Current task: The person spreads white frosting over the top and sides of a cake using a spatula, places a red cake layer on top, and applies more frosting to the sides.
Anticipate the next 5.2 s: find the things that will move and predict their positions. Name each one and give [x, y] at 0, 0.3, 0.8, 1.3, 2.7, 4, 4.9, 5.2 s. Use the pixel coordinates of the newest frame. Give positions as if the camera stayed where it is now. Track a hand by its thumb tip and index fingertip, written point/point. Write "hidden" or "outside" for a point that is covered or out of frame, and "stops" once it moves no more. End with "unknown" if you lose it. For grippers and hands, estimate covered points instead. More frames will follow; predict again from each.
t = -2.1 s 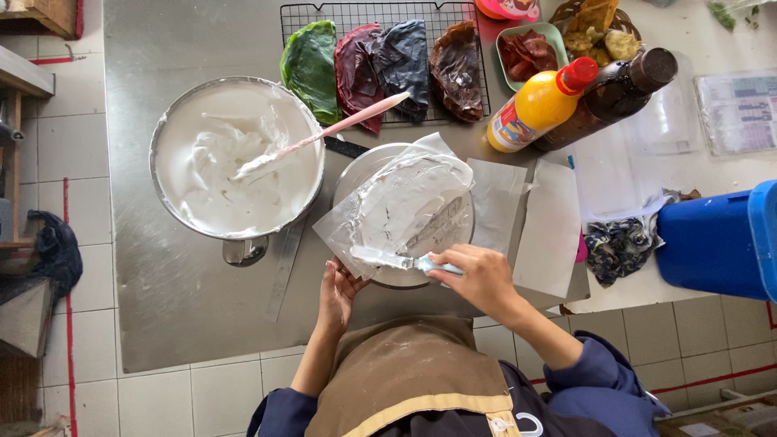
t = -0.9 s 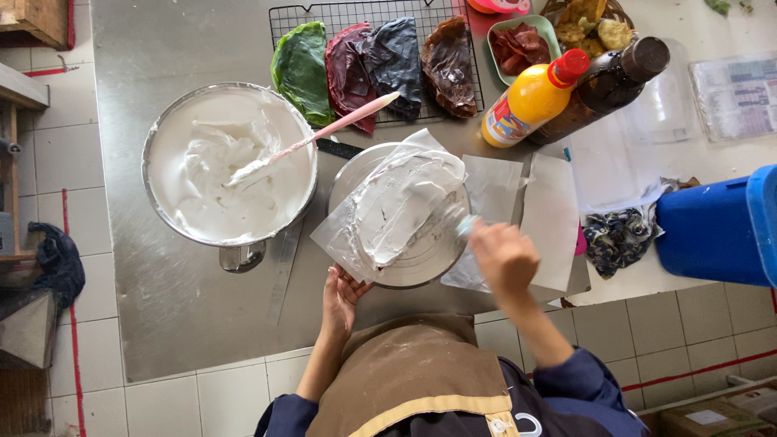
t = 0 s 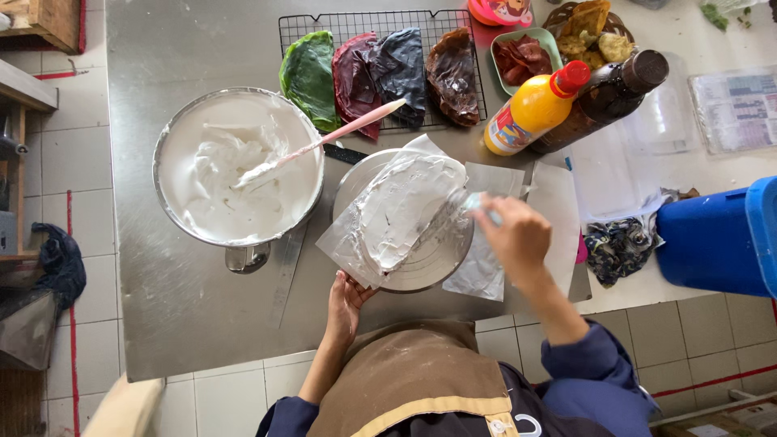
offset spatula with light blue handle: [466, 200] [410, 249] [422, 224] [461, 211] [418, 274] [464, 138] [405, 141] [394, 158]
right hand: [473, 212]/[486, 206] [427, 258]/[433, 248] [439, 237]/[444, 223] [473, 222]/[482, 216] [435, 292]/[438, 277] [477, 127]/[500, 122] [409, 141]/[425, 113] [382, 161]/[387, 134]

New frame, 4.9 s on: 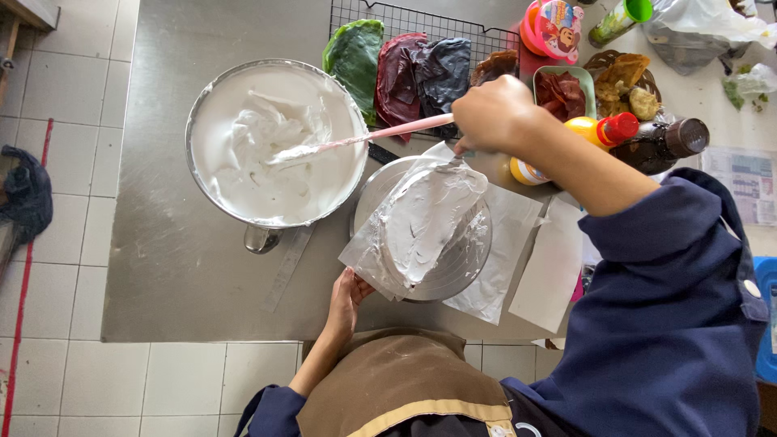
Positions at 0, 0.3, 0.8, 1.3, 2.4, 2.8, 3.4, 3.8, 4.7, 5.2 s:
offset spatula with light blue handle: [456, 158] [445, 173] [424, 200] [399, 231] [454, 243] [474, 247] [470, 241] [471, 274] [497, 257] [470, 265]
round metal cake turntable: [422, 228] [422, 230] [425, 258] [428, 235] [426, 254] [426, 235] stops
half-round frosted cake on plastic sheet: [424, 218] [424, 221] [415, 254] [443, 216] [407, 247] [428, 223] stops
left hand: [349, 269]/[370, 261] [348, 268]/[369, 261] [346, 267]/[370, 262] [342, 267]/[363, 255] [339, 268]/[359, 250] [340, 266]/[363, 251] [329, 258]/[353, 239] [334, 263]/[361, 252] [347, 271]/[367, 260] [350, 271]/[368, 260]
right hand: [461, 159]/[482, 136] [432, 172]/[443, 148] [396, 210]/[396, 209] [410, 271]/[407, 263] [431, 241]/[431, 232] [501, 259]/[506, 234] [490, 260]/[487, 242] [486, 299]/[492, 283] [499, 276]/[506, 273] [487, 282]/[492, 278]

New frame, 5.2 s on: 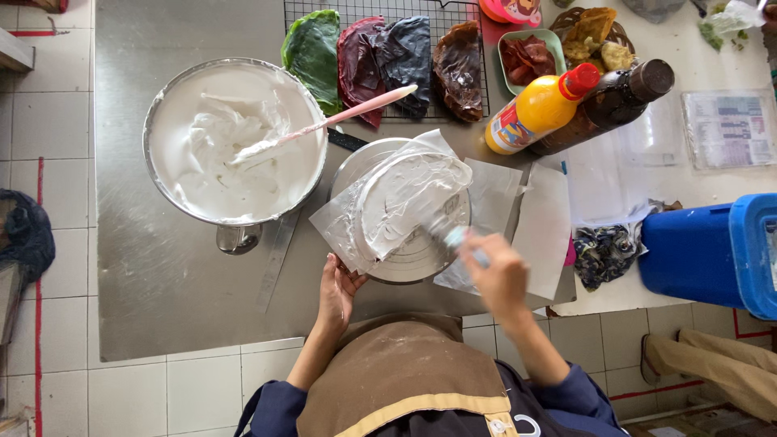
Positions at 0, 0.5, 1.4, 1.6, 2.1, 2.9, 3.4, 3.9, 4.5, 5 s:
offset spatula with light blue handle: [447, 233] [425, 238] [447, 222] [474, 209] [476, 207] [361, 225] hidden hidden hidden hidden
round metal cake turntable: [402, 211] [401, 211] [402, 212] [403, 214] [399, 213] [393, 210] [398, 218] [397, 223] [402, 227] [395, 209]
half-round frosted cake on plastic sheet: [407, 198] [407, 197] [406, 198] [409, 201] [404, 201] [381, 183] [430, 218] [435, 223] [422, 183] [409, 185]
left hand: [330, 255]/[350, 243] [333, 256]/[354, 246] [335, 256]/[357, 247] [334, 258]/[357, 249] [333, 263]/[363, 249] [317, 243]/[359, 229] [335, 229]/[357, 223] [341, 229]/[347, 217] [339, 222]/[342, 211] [335, 222]/[339, 212]
right hand: [465, 248]/[470, 243] [450, 246]/[456, 240] [462, 236]/[466, 231] [486, 225]/[493, 222] [487, 227]/[493, 218] [386, 222]/[367, 206] [342, 194]/[352, 191] [347, 194]/[354, 191] [369, 215]/[378, 209] [403, 238]/[411, 237]

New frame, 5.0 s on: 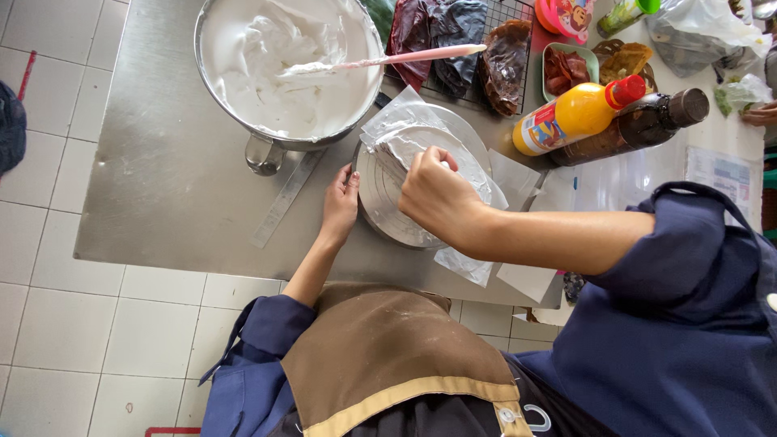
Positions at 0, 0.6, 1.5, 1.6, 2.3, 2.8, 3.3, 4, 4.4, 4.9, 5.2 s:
offset spatula with light blue handle: hidden hidden [412, 82] [385, 77] [484, 113] hidden hidden hidden hidden hidden hidden
half-round frosted cake on plastic sheet: [439, 155] [440, 165] [443, 176] [443, 176] [437, 162] [420, 166] [442, 157] [441, 158] [442, 158] [445, 157] [449, 155]
left hand: [356, 173]/[360, 166] [356, 172]/[361, 165] [357, 173]/[359, 169] [357, 176]/[357, 171] [374, 210]/[365, 189] [345, 188]/[362, 178] [348, 189]/[366, 178] [359, 194]/[364, 179] [363, 198]/[363, 180] stops
right hand: [442, 190]/[452, 190] [477, 224]/[489, 224] [443, 95]/[436, 73] [415, 90]/[409, 71] [505, 114]/[503, 103] [430, 168]/[434, 167] [399, 196]/[404, 188] [397, 202]/[402, 197] [404, 204]/[413, 198] [400, 196]/[407, 190] [400, 194]/[410, 190]

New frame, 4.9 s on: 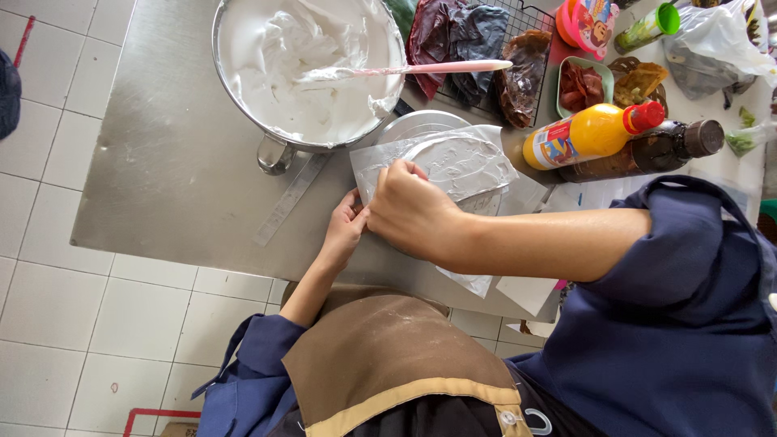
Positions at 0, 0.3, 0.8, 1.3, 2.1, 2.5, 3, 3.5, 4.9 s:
half-round frosted cake on plastic sheet: [455, 169] [459, 167] [458, 169] [458, 169] [460, 161] [453, 158] [438, 183] [431, 205] [435, 198]
left hand: [370, 205]/[371, 185] [371, 204]/[371, 186] [371, 205]/[369, 186] [370, 206]/[367, 188] [377, 227]/[380, 207] [347, 203]/[373, 210] [358, 213]/[388, 229] [358, 212]/[383, 230] [370, 222]/[398, 239]
right hand: [414, 210]/[422, 205] [414, 208]/[424, 204] [413, 202]/[426, 197] [414, 206]/[424, 201] [426, 188]/[431, 186] [423, 193]/[433, 191] [424, 170]/[431, 167] [429, 165]/[434, 165] [420, 138]/[428, 138]

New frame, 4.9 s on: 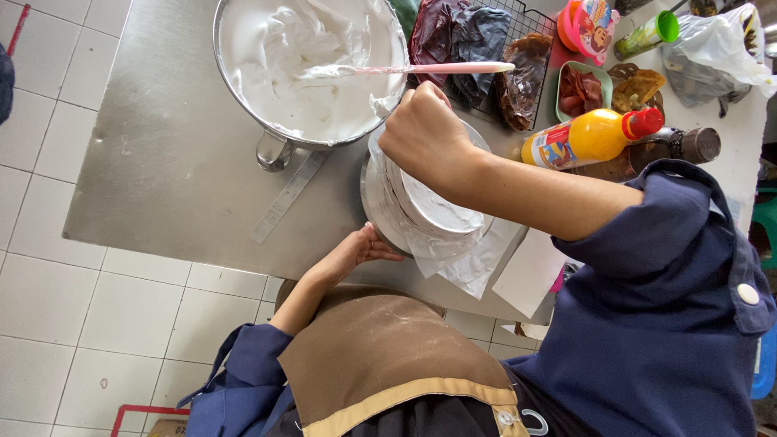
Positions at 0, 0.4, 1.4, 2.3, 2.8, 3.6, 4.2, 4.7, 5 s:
offset spatula with light blue handle: hidden hidden [418, 112] [468, 179] [559, 201] [557, 115] stops
half-round frosted cake on plastic sheet: [436, 199] [438, 200] [435, 183] [440, 176] [450, 186] stops
thin dark red cake layer: [478, 47] [478, 47] [478, 47] [478, 47] [478, 47] [478, 47] [466, 74] [523, 12] [622, 65]
left hand: [370, 222]/[398, 239] [358, 211]/[388, 211] [360, 220]/[387, 219] [335, 209]/[366, 206] [327, 200]/[355, 195] [323, 193]/[348, 191] [325, 201]/[340, 196] [346, 203]/[340, 181] [433, 205]/[438, 179]
right hand: [422, 139]/[430, 139] [418, 136]/[426, 137] [427, 130]/[428, 113] [461, 190]/[451, 200] [520, 227]/[530, 226] [501, 129]/[503, 134] [449, 65]/[457, 63] [541, 15]/outside [638, 60]/[655, 27]

